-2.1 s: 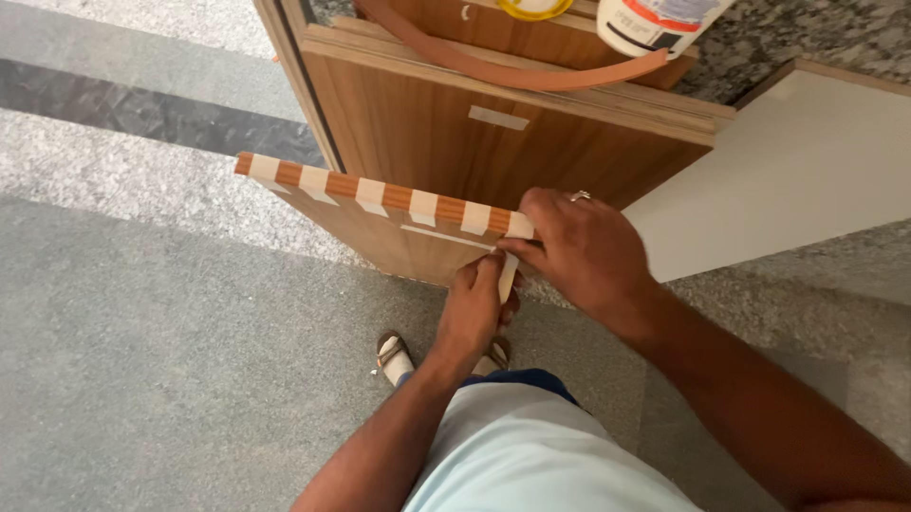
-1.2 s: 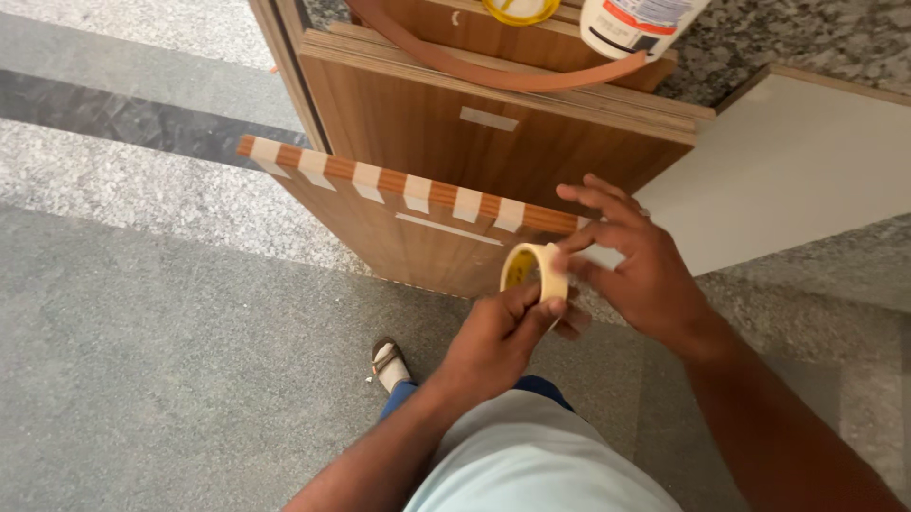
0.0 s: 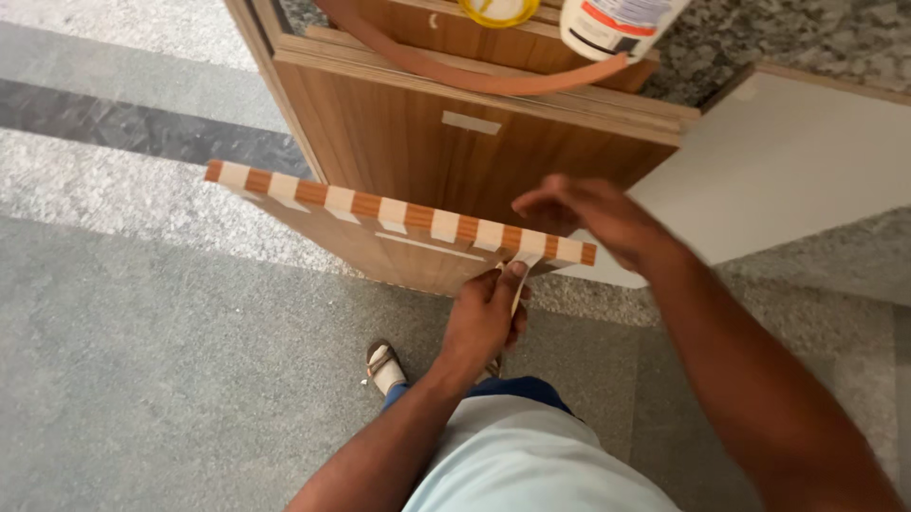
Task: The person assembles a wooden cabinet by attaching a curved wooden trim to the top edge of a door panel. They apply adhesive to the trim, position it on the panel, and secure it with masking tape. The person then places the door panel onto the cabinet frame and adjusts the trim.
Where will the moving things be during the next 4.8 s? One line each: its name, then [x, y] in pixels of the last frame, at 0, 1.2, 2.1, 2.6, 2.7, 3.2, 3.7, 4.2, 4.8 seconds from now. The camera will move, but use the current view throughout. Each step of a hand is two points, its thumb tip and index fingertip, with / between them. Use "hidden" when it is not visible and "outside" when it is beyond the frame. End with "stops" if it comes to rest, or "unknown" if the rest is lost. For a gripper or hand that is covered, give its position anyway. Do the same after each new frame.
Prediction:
wooden panel with taped edge trim: [413, 249] [413, 246] [345, 235] [268, 153] [244, 129] outside outside outside outside
masking tape roll: [514, 284] [300, 268] [185, 158] [129, 76] [116, 47] outside outside outside outside
left hand: [519, 262]/[525, 297] [318, 259]/[326, 263] [217, 170]/[201, 137] [144, 73]/[140, 55] [123, 32]/[125, 14] outside outside outside outside
right hand: [533, 202]/[514, 209] [537, 247]/[548, 229] [464, 267]/[474, 257] [380, 190]/[395, 186] [358, 175]/[372, 172] [240, 103]/[257, 106] [149, 15]/[179, 38] [180, 3]/[212, 27] [218, 30]/[236, 78]

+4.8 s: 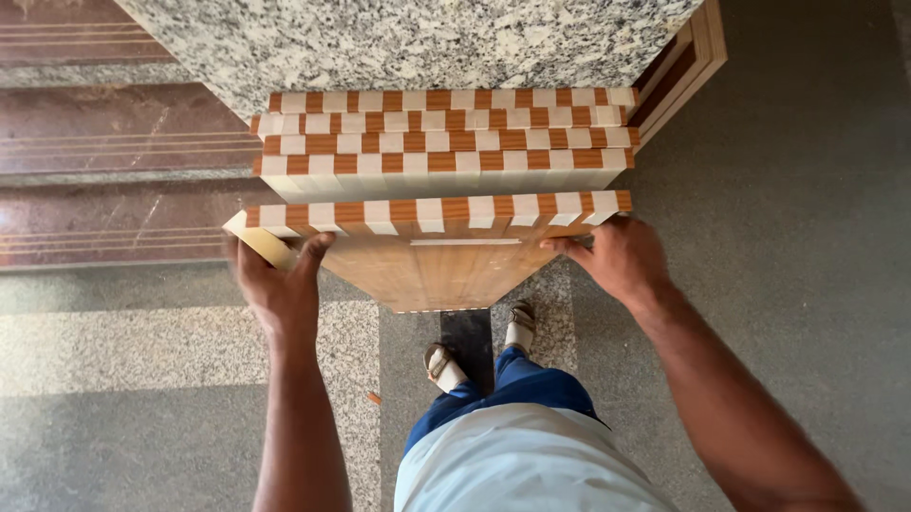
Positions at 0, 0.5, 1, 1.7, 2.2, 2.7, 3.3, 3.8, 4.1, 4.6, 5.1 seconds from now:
wooden panel with taped edge trim: [438, 256] [441, 242] [403, 244] [403, 244] [403, 244] hidden hidden hidden hidden hidden hidden
masking tape roll: [265, 243] [265, 237] [550, 198] outside outside outside outside stops
brown wood-grain panel: outside outside outside outside outside outside outside outside outside [667, 2] outside
left hand: [330, 234]/[273, 218] [341, 225]/[286, 222] [578, 224]/[576, 201] outside outside outside [624, 109]/[603, 144] [631, 111]/[617, 150] [642, 116]/[630, 154] [691, 132]/[676, 147] outside
right hand: [542, 246]/[572, 228] [554, 227]/[589, 229] [622, 250]/[615, 251] outside outside/[727, 11] outside outside outside outside outside outside

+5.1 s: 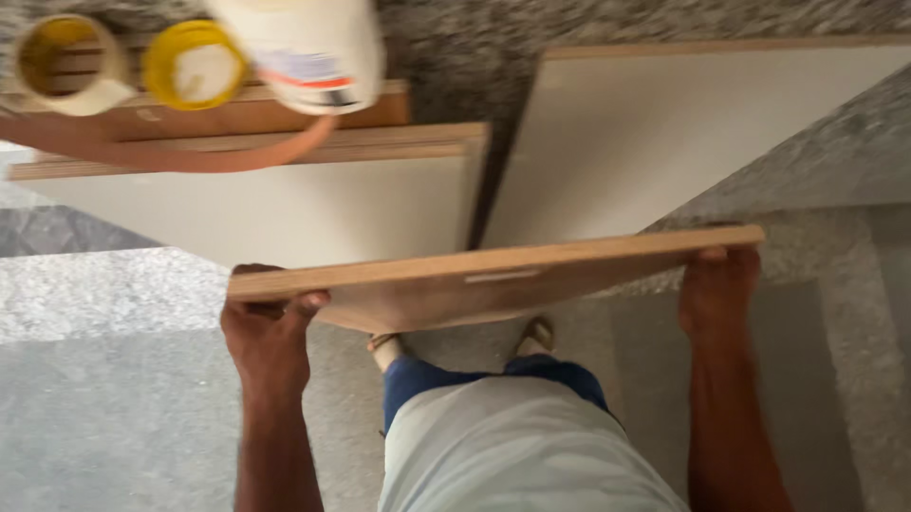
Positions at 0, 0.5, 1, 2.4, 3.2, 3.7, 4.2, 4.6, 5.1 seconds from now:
brown wood-grain panel: [491, 284] [647, 246] [649, 195] [635, 163] [660, 146] [667, 133] stops
white-faced plywood panel: [299, 206] [299, 206] [299, 206] [299, 206] [299, 206] [299, 206] [299, 206] [299, 206] [281, 241]
curved wooden trim strips: [171, 159] [171, 159] [171, 159] [171, 159] [171, 159] [171, 159] [171, 159] [169, 157] outside
left hand: [328, 290]/[291, 278] [541, 227]/[501, 215] [573, 159]/[533, 147] [569, 103]/[480, 92] [602, 84]/[510, 64] [468, 217]/[451, 199] [218, 216]/[164, 181] [219, 182]/[211, 147] [16, 274]/outside
right hand: [713, 234]/[700, 234] outside outside [893, 50]/[897, 63] outside [589, 179]/[602, 136] [393, 217]/[389, 144] [401, 222]/[399, 153] [400, 238]/[401, 179]

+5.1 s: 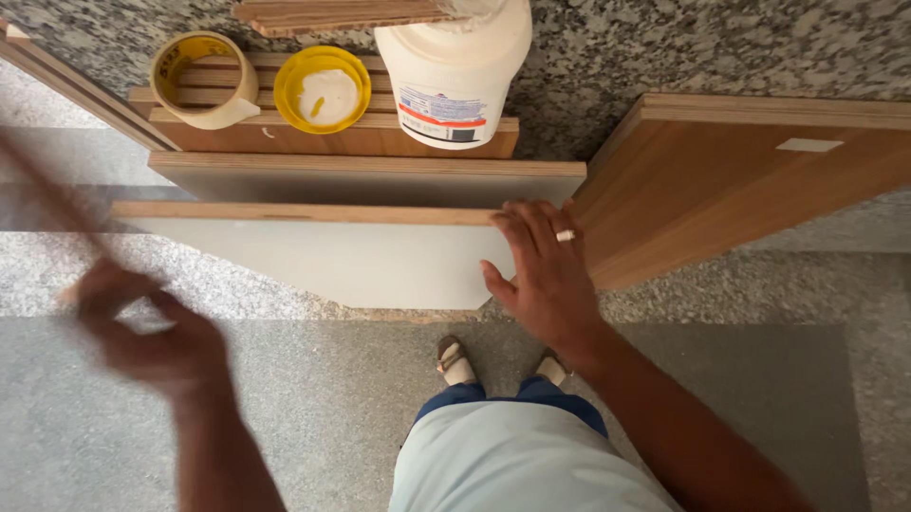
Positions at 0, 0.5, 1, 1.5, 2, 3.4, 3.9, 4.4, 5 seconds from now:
white-faced plywood panel: [356, 253] [330, 287] [391, 316] [617, 285] [733, 235] [743, 203] [738, 201] [724, 209] [723, 206]
curved wooden trim strips: [88, 245] [152, 326] [195, 368] [479, 302] [633, 219] [624, 186] [614, 183] [606, 172] [606, 176]
left hand: [141, 276]/[116, 270] [142, 280]/[133, 273] [259, 341]/[229, 325] [516, 294]/[481, 286] [658, 216]/[620, 210] [631, 166]/[611, 164] [629, 169]/[574, 151] [627, 173]/[575, 148] [621, 170]/[586, 163]
right hand: [486, 267]/[497, 212] [464, 308]/[487, 280] [565, 317]/[592, 286] [791, 286]/[818, 252] [890, 240]/outside [877, 173]/outside [872, 169]/outside [879, 173]/outside [869, 183]/outside

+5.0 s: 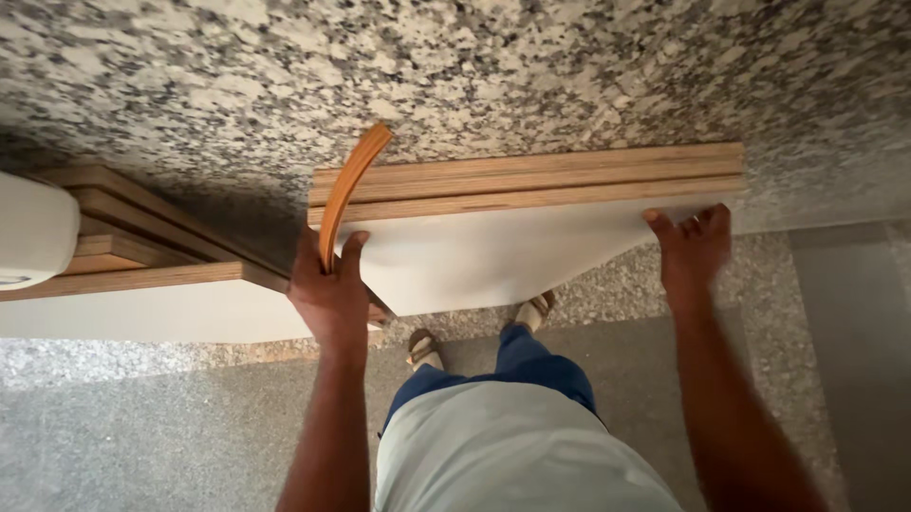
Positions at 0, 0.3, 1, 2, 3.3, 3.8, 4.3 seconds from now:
white-faced plywood panel: [505, 249] [503, 248] [515, 225] stops
white-faced plywood panel: [164, 306] [164, 306] [164, 306] [142, 341] [485, 329] [510, 284] [505, 262]
curved wooden trim strips: [329, 249] [336, 251] [362, 300] outside [230, 372] [295, 290] [382, 253]
left hand: [364, 233]/[327, 228] [369, 235]/[332, 232] [333, 321]/[332, 291] outside [303, 351]/[258, 340] [363, 279]/[323, 273] [369, 263]/[357, 240]
right hand: [648, 209]/[690, 195] [650, 203]/[688, 200] [594, 229]/[658, 209] [288, 316]/[304, 290] [704, 262]/[695, 257] [704, 236]/[695, 232] [593, 254]/[646, 196]

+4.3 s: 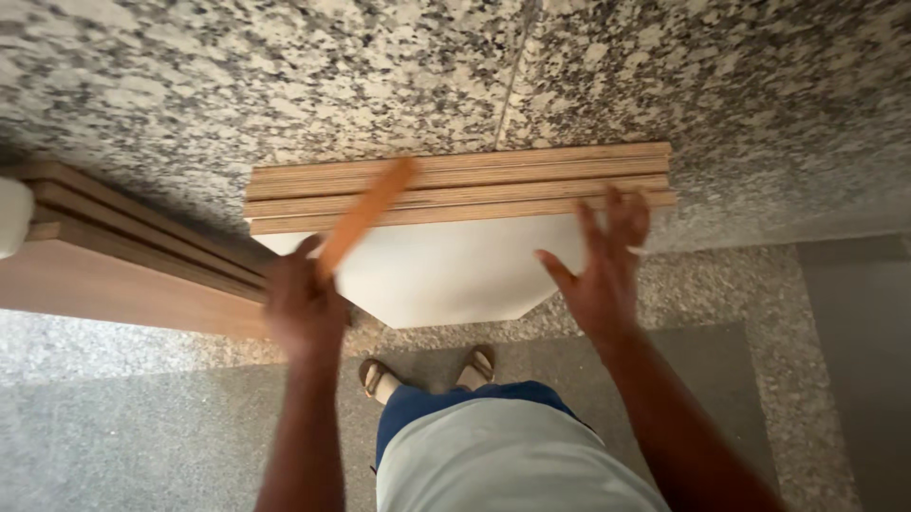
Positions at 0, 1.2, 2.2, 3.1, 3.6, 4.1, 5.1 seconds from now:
masking tape roll: outside outside outside outside outside outside [362, 183]
white-faced plywood panel: [455, 260] [481, 255] stops
curved wooden trim strips: [335, 249] [307, 257] [453, 310] [405, 339] [360, 290] [346, 310] [345, 325]
white glue bottle with stick: [13, 216] outside [410, 151] [474, 154] [467, 155] stops
left hand: [323, 258]/[308, 235] [17, 192]/outside [474, 203]/[358, 170] [523, 225]/[404, 157] outside unknown
right hand: [539, 253]/[583, 196] [334, 269]/[335, 245] [456, 323]/[463, 309] [454, 328]/[456, 312] [393, 293]/[398, 282] [370, 317]/[377, 307] [367, 330]/[376, 324]

